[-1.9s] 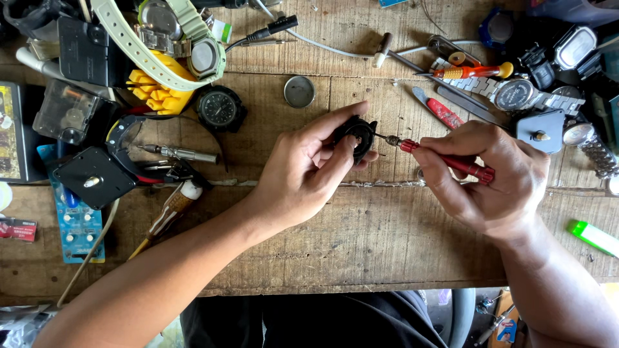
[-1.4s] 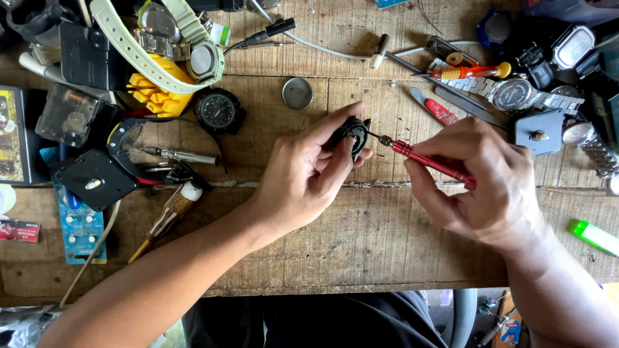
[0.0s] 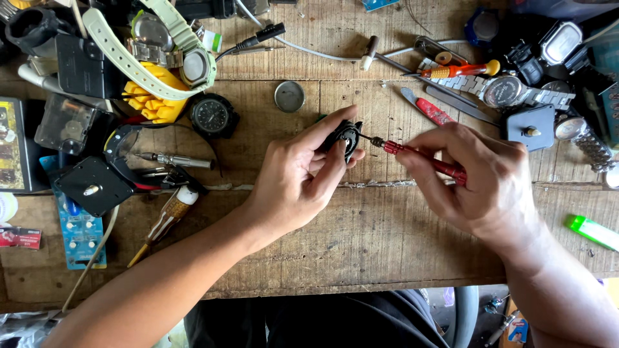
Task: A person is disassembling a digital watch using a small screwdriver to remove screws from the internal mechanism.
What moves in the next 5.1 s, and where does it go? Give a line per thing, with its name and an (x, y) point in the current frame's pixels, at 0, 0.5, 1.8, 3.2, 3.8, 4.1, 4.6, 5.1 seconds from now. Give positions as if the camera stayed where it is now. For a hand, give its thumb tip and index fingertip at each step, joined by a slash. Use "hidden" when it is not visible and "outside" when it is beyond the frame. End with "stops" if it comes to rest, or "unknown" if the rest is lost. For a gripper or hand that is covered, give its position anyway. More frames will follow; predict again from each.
red precision screwdriver: (419, 159) (418, 161) (473, 133) (477, 135) (431, 157) (426, 157) (422, 158) (420, 160)
right hand: (403, 159)/(415, 141) (398, 163)/(413, 144) (461, 128)/(471, 128) (463, 126)/(476, 123) (421, 152)/(431, 143) (415, 153)/(425, 146) (411, 155)/(420, 148) (411, 157)/(421, 150)

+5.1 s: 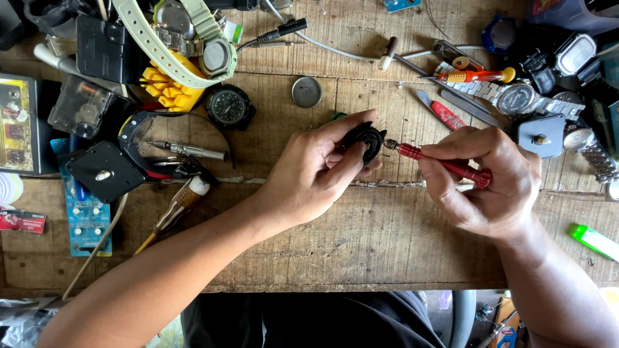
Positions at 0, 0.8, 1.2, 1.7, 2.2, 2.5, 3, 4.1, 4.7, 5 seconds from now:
black round watch case: (364, 142) (364, 143) (364, 142) (364, 143) (364, 143) (365, 143) (370, 147) (369, 151) stops
red precision screwdriver: (436, 161) (437, 161) (440, 161) (439, 161) (438, 162) (437, 163) (434, 179) (438, 174) stops
left hand: (365, 150)/(377, 113) (365, 149)/(378, 114) (364, 149)/(379, 114) (365, 150)/(378, 115) (364, 152)/(378, 115) (364, 157)/(377, 114) (368, 162)/(377, 110) (373, 168)/(381, 116) stops
right hand: (427, 158)/(438, 151) (427, 157)/(435, 153) (428, 157)/(438, 150) (428, 157)/(439, 151) (426, 157)/(437, 153) (424, 159)/(435, 152) (412, 179)/(428, 159) (414, 172)/(433, 154) (414, 180)/(434, 163) (411, 170)/(436, 173)

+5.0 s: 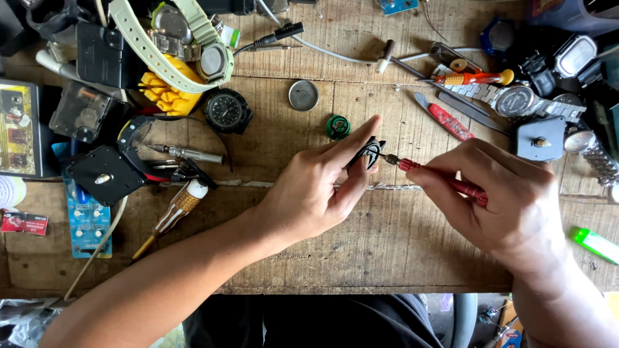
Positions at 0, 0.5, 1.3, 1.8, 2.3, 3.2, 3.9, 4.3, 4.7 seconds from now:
black round watch case: (368, 154) (370, 156) (371, 155) (369, 154) (374, 163) (389, 165) (358, 142) stops
red precision screwdriver: (434, 178) (438, 177) (439, 178) (439, 176) (471, 111) (462, 121) (454, 125) (501, 121) (503, 121)
left hand: (370, 170)/(378, 118) (372, 170)/(380, 119) (372, 170)/(382, 119) (373, 168)/(382, 117) (372, 175)/(379, 157) (384, 179)/(407, 144) (365, 162)/(377, 107) (365, 161)/(377, 112) (361, 159)/(373, 108)
right hand: (406, 172)/(432, 174) (413, 182)/(423, 157) (410, 173)/(426, 169) (415, 179)/(426, 164) (418, 174)/(411, 142) (405, 170)/(422, 167) (432, 163)/(420, 144) (505, 122)/(478, 111) (514, 112)/(498, 110)

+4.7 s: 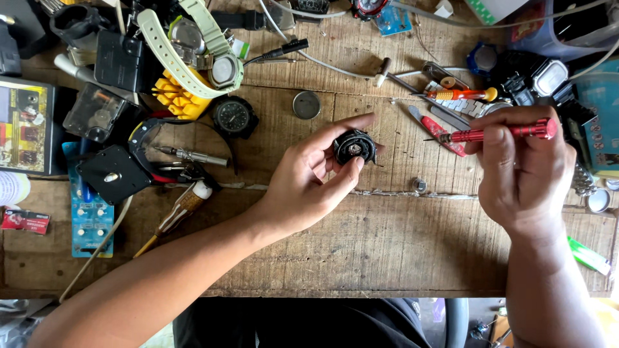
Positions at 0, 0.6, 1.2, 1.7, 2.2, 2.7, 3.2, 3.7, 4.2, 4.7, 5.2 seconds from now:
black round watch case: (355, 149) (352, 144) (352, 146) (353, 147) (360, 156) (362, 160) (362, 160) (362, 161) (362, 162) (361, 163) (357, 162)
red precision screwdriver: (488, 134) (468, 142) (456, 145) (459, 142) (478, 149) (453, 163) (447, 161) (444, 160) (445, 163) (440, 171) (433, 180)
left hand: (362, 166)/(373, 119) (363, 159)/(374, 125) (364, 160)/(373, 129) (365, 161)/(375, 132) (369, 171)/(383, 143) (371, 177)/(384, 144) (372, 176)/(386, 147) (373, 176)/(385, 147) (373, 176)/(386, 149) (372, 179)/(383, 150) (372, 168)/(381, 153)
right hand: (498, 126)/(484, 125) (469, 131)/(460, 133) (458, 135)/(452, 136) (458, 134)/(453, 136) (491, 139)/(471, 138) (467, 158)/(449, 153) (459, 156)/(441, 150) (454, 153)/(438, 151) (453, 155)/(437, 153) (445, 169)/(436, 158) (427, 182)/(429, 164)

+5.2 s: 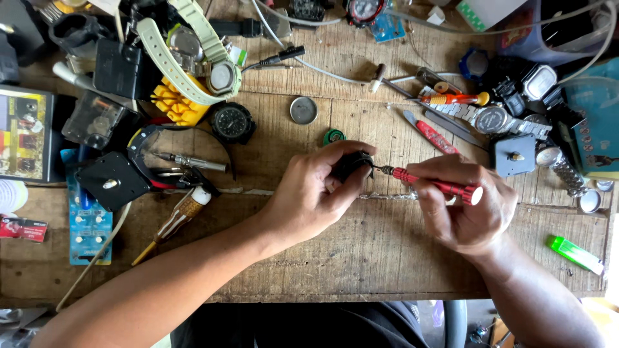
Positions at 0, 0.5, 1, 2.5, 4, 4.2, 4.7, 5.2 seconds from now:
right hand: (422, 185)/(423, 167) (401, 191)/(421, 173) (401, 190)/(407, 169) (395, 190)/(401, 178) (390, 195)/(401, 168) (397, 189)/(404, 180) (390, 195)/(401, 171) (396, 187)/(402, 178)

